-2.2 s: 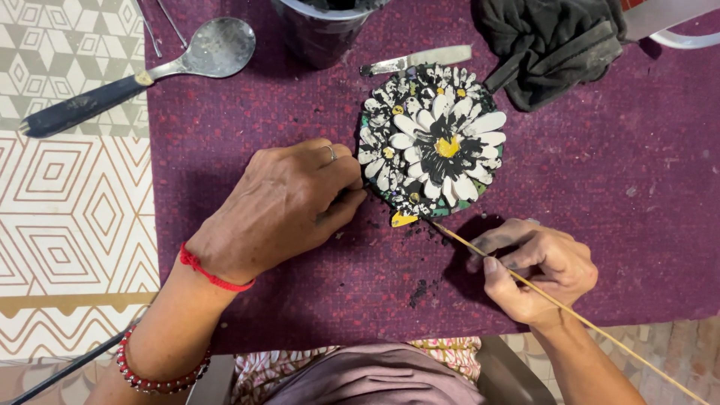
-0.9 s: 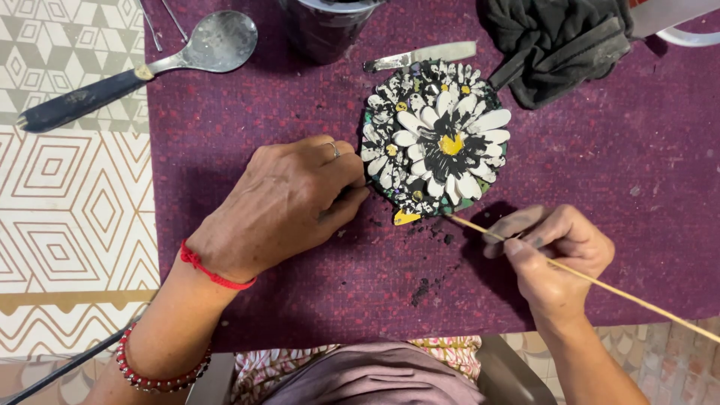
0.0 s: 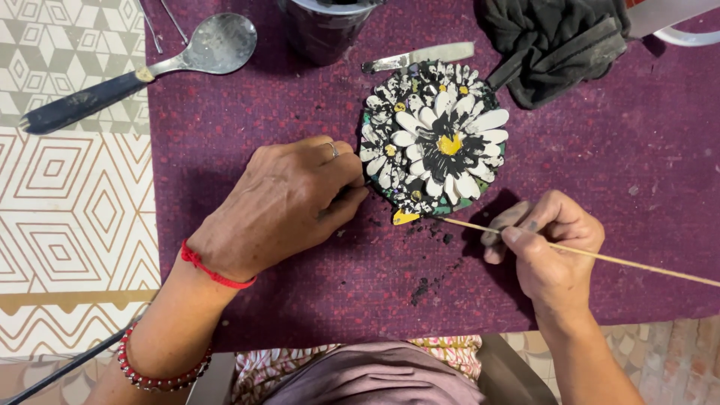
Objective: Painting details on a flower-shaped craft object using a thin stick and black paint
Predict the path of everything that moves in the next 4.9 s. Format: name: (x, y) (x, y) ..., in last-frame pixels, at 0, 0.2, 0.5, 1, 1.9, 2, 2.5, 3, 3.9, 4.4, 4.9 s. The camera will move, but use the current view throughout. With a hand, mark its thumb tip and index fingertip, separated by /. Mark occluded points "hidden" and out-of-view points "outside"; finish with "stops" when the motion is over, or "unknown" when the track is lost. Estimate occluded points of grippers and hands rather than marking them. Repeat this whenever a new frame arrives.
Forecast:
thin wooden stick: (585, 253) (592, 263) (480, 291) (479, 272) (496, 265) (491, 263) (511, 255) (491, 258) (602, 191) (556, 145) (622, 167)
crumpled black rag: (551, 42) (551, 42) (551, 42) (551, 42) (551, 42) (551, 42) (551, 42) (551, 42) (551, 42) (555, 27) (555, 43)
right hand: (507, 229)/(531, 241) (532, 235)/(552, 244) (458, 342)/(480, 306) (440, 295)/(474, 267) (457, 284)/(473, 261) (454, 280)/(470, 259) (469, 279)/(490, 257) (460, 277)/(473, 253) (533, 174)/(566, 195) (563, 101)/(553, 142) (559, 161)/(592, 146)

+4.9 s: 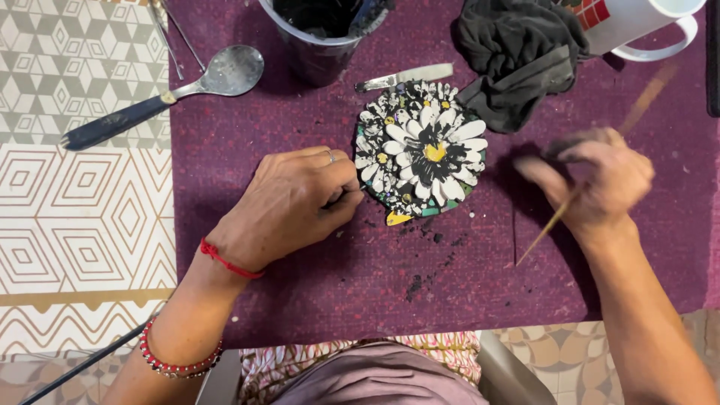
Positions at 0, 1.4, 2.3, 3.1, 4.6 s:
thin wooden stick: (593, 169) (489, 291) (489, 295) (486, 295) (479, 283)
right hand: (537, 165)/(566, 151) (459, 259)/(477, 269) (459, 263)/(476, 273) (458, 272)/(475, 279) (450, 261)/(462, 262)

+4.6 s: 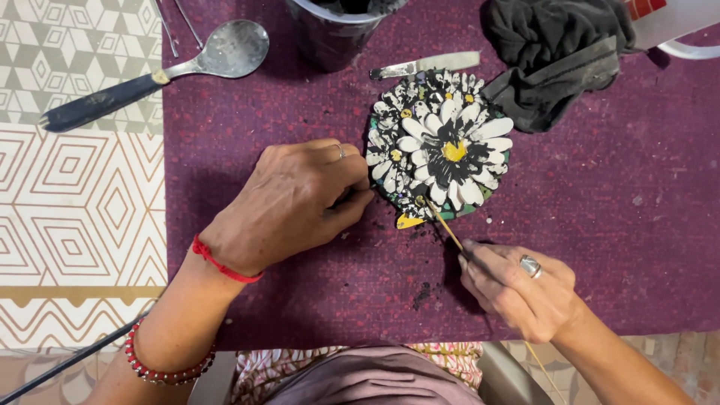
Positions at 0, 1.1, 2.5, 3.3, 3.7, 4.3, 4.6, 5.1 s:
right hand: (463, 271)/(476, 272) (456, 278)/(479, 283) (460, 267)/(473, 272) (461, 265)/(475, 269) (462, 263)/(468, 260) (469, 272)/(477, 270) (470, 261)/(476, 266) (466, 257)/(468, 257)

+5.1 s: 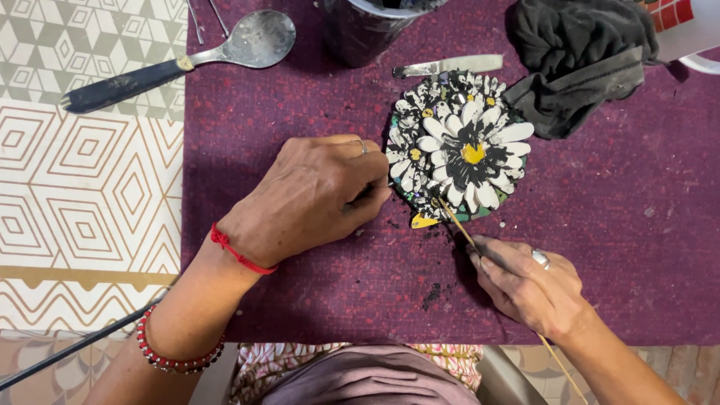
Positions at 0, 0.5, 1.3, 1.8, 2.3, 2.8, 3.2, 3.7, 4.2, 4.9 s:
thin wooden stick: (512, 295) (515, 297) (531, 302) (591, 266) (504, 196) (549, 192) (569, 143) (527, 172) (629, 307) (501, 326)
clear plastic cup of black paint: (372, 20) (372, 20) (372, 20) (372, 20) (372, 20) outside outside outside outside outside
left hand: (388, 184)/(363, 189) (388, 184)/(363, 190) (387, 183)/(366, 191) (382, 183)/(367, 193) (400, 89)/outside (418, 34)/outside (408, 44)/outside (407, 25)/outside (346, 109)/outside (361, 200)/(367, 195)
right hand: (477, 260)/(480, 260) (480, 263)/(477, 252) (497, 268)/(514, 276) (524, 219)/(544, 221) (470, 138)/(456, 133) (498, 164)/(510, 155) (507, 59)/(535, 115) (494, 107)/(506, 127) (546, 244)/(560, 265) (464, 260)/(492, 294)

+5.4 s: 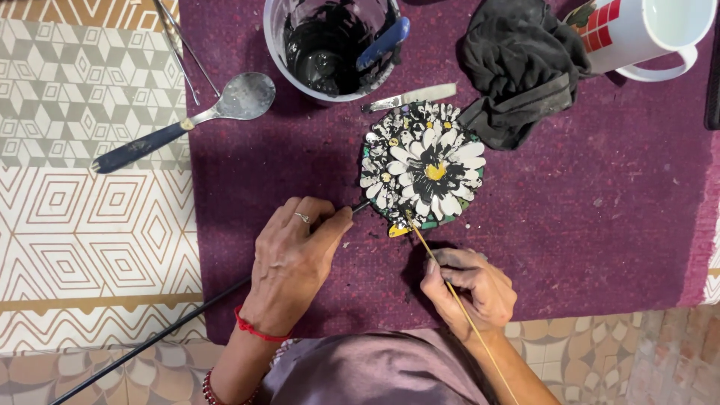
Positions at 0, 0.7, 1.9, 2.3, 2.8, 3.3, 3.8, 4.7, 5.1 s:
thin wooden stick: (465, 312) (464, 311) (475, 244) (447, 230) (480, 231) (472, 309) (465, 309) (466, 310) (472, 306)
left hand: (341, 216)/(348, 214) (342, 216)/(349, 214) (388, 136)/(191, 27) (372, 92)/outside (373, 91)/outside (349, 222)/(344, 201) (331, 220)/(349, 211) stops
right hand: (428, 260)/(447, 281) (429, 262)/(451, 285) (441, 183)/(443, 212) (401, 162)/(425, 190) (439, 172)/(454, 187) (434, 263)/(452, 279) (431, 259)/(455, 283) (427, 266)/(451, 287) (434, 262)/(456, 283)

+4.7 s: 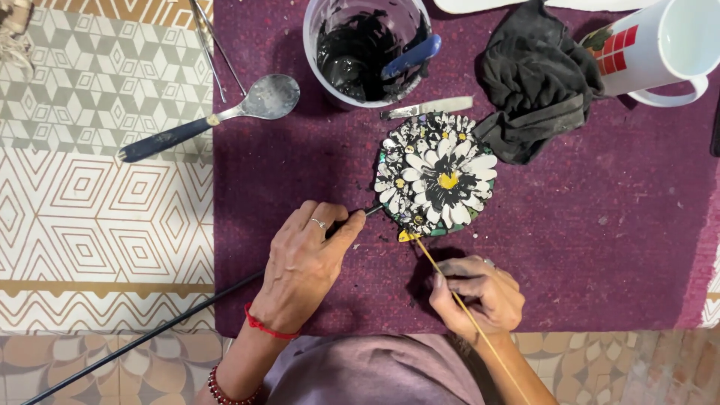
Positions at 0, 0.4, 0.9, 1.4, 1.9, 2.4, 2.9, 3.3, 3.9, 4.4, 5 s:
thin wooden stick: (470, 317) (477, 313) (477, 315) (475, 315) (472, 316) (474, 315) (476, 310) (470, 303) (484, 271) (536, 237) (525, 240)
right hand: (434, 272)/(457, 293) (442, 268)/(462, 290) (439, 265)/(456, 285) (439, 265)/(457, 288) (433, 265)/(452, 287) (431, 265)/(449, 284) (443, 260)/(459, 282) (433, 247)/(449, 267) (441, 230)/(451, 231) (457, 192)/(479, 208) (462, 199)/(481, 212)

